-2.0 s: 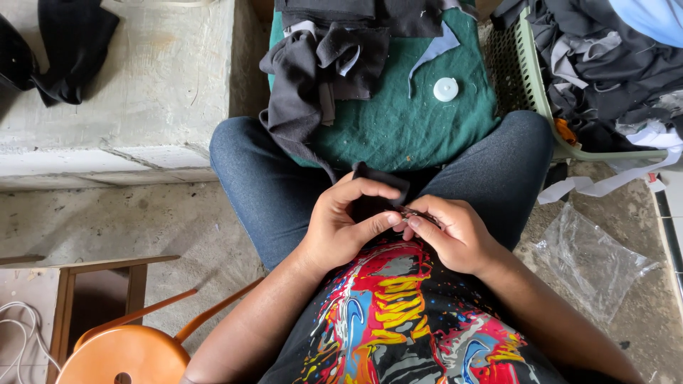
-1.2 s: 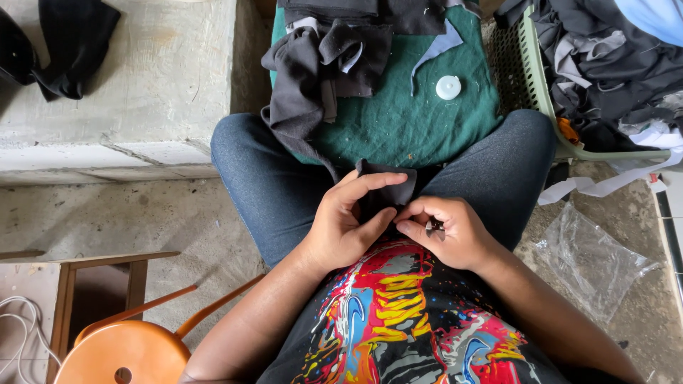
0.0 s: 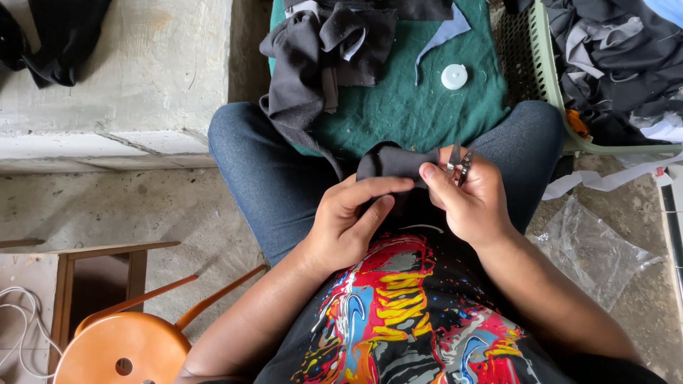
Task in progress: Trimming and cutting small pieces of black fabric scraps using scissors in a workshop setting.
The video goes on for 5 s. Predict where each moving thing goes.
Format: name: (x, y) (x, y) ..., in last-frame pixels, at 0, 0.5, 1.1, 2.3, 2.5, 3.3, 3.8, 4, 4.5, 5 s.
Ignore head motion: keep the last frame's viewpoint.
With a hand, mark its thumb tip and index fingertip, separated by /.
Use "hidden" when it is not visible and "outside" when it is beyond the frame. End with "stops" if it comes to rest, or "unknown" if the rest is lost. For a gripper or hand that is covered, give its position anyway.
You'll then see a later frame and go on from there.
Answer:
black fabric strip: (393, 167) (385, 174) (383, 179) (377, 191) stops
small thread snips: (459, 166) (443, 178) (441, 192) (421, 202) (418, 202) stops
left hand: (389, 197)/(408, 186) (394, 202)/(391, 195) (391, 197)/(392, 185) (395, 203)/(396, 176) (397, 203)/(398, 175) (400, 205)/(401, 176) (399, 206)/(401, 176) (398, 206)/(400, 174) stops
right hand: (427, 170)/(420, 172) (415, 188)/(412, 173) (399, 200)/(402, 185) (433, 213)/(421, 206) (431, 205)/(419, 206) stops

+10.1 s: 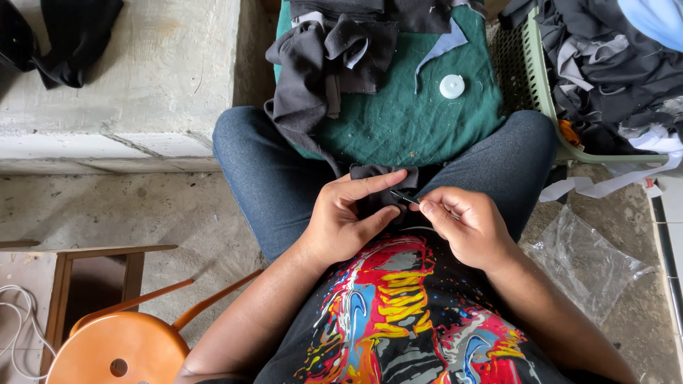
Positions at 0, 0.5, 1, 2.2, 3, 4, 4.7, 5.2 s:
black fabric strip: (382, 193) (382, 193) (382, 193) (367, 177) (383, 189) (376, 174) (395, 130) hidden
small thread snips: (409, 198) (408, 198) (409, 200) (410, 191) (405, 198) (429, 164) (416, 128) (415, 124)
left hand: (400, 209)/(400, 169) (399, 211)/(401, 172) (399, 211)/(401, 172) (380, 191)/(376, 146) (396, 208)/(395, 161) (373, 181)/(377, 155) (395, 136)/(401, 116) unknown
right hand: (426, 203)/(418, 213) (423, 200)/(419, 217) (425, 203)/(419, 219) (429, 198)/(415, 202) (418, 201)/(409, 209) (440, 164)/(426, 168) (415, 127)/(416, 117) (441, 117)/(444, 96)

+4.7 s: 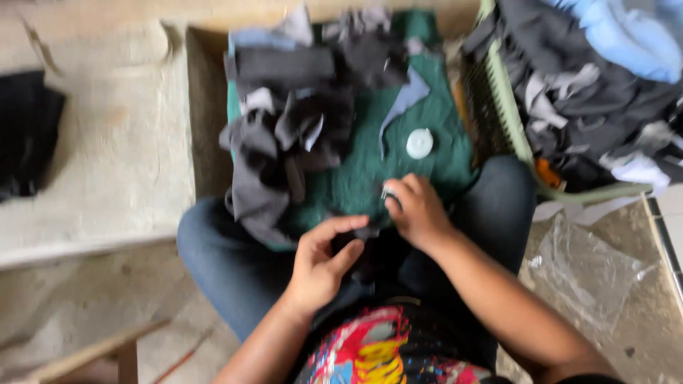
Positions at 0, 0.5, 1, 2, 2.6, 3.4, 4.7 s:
black fabric strip: (361, 237) hidden hidden (528, 163) (480, 164) (392, 278) (358, 351)
large black-handled scissors: hidden hidden hidden outside (590, 147) (448, 285) (469, 342)
right hand: (386, 200)/(386, 187) (412, 188)/(411, 168) (654, 136)/(670, 122) outside/(668, 141) (645, 178)/(603, 191) (411, 319)/(418, 258) outside/(435, 303)

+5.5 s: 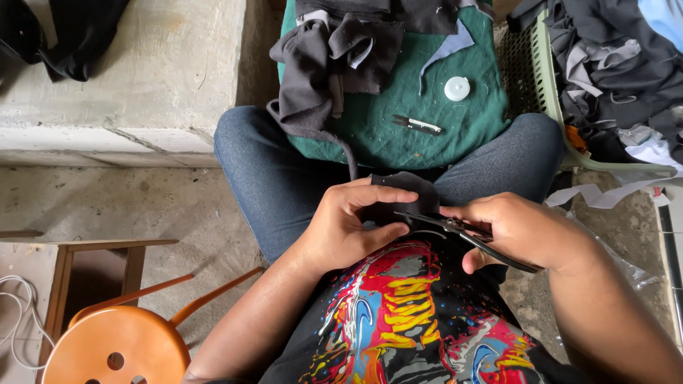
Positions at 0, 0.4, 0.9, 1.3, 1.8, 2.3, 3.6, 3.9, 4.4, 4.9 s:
large black-handled scissors: (461, 231) (450, 229) (443, 234) (440, 234) (437, 235) (439, 236) (436, 232) (433, 228) (427, 224) (426, 225)
left hand: (408, 227)/(413, 197) (410, 230)/(416, 199) (407, 235)/(416, 206) (405, 236)/(414, 203) (404, 239)/(414, 204) (402, 238)/(412, 194) (400, 237)/(410, 182) stops
right hand: (461, 271)/(435, 214) (452, 272)/(450, 237) (443, 270)/(451, 247) (434, 273)/(464, 249) (432, 274)/(463, 251) (435, 285)/(434, 244) (425, 277)/(440, 246) (429, 273)/(447, 245) (427, 267)/(448, 245) (430, 267)/(440, 247)

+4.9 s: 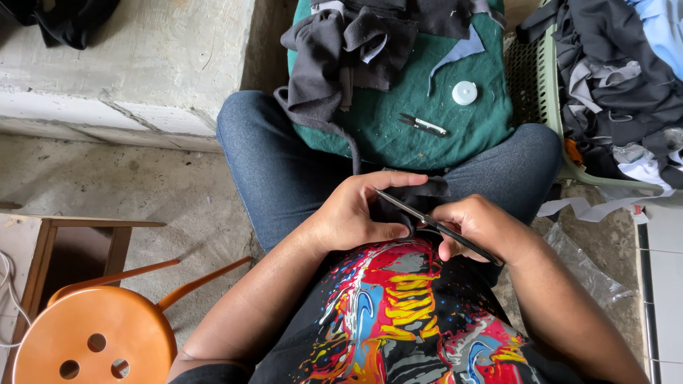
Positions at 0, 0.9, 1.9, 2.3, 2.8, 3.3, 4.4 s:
black fabric strip: (411, 195) (406, 190) (390, 225) (391, 247) (404, 235) (387, 194) (404, 159)
large black-handled scissors: (431, 222) (451, 230) (438, 167) (416, 188) (449, 198) (443, 198) (507, 142)
left hand: (408, 232)/(425, 178) (408, 207)/(405, 193) (391, 241)/(353, 236) (393, 246)/(403, 210) (397, 218)/(418, 190) (361, 155)/(370, 126) (326, 156)/(325, 132)
right hand: (434, 263)/(442, 244) (480, 264)/(419, 236) (413, 185)/(408, 158) (397, 223)/(388, 170) (402, 229)/(408, 168) (415, 238)/(408, 183) (466, 165)/(483, 121)

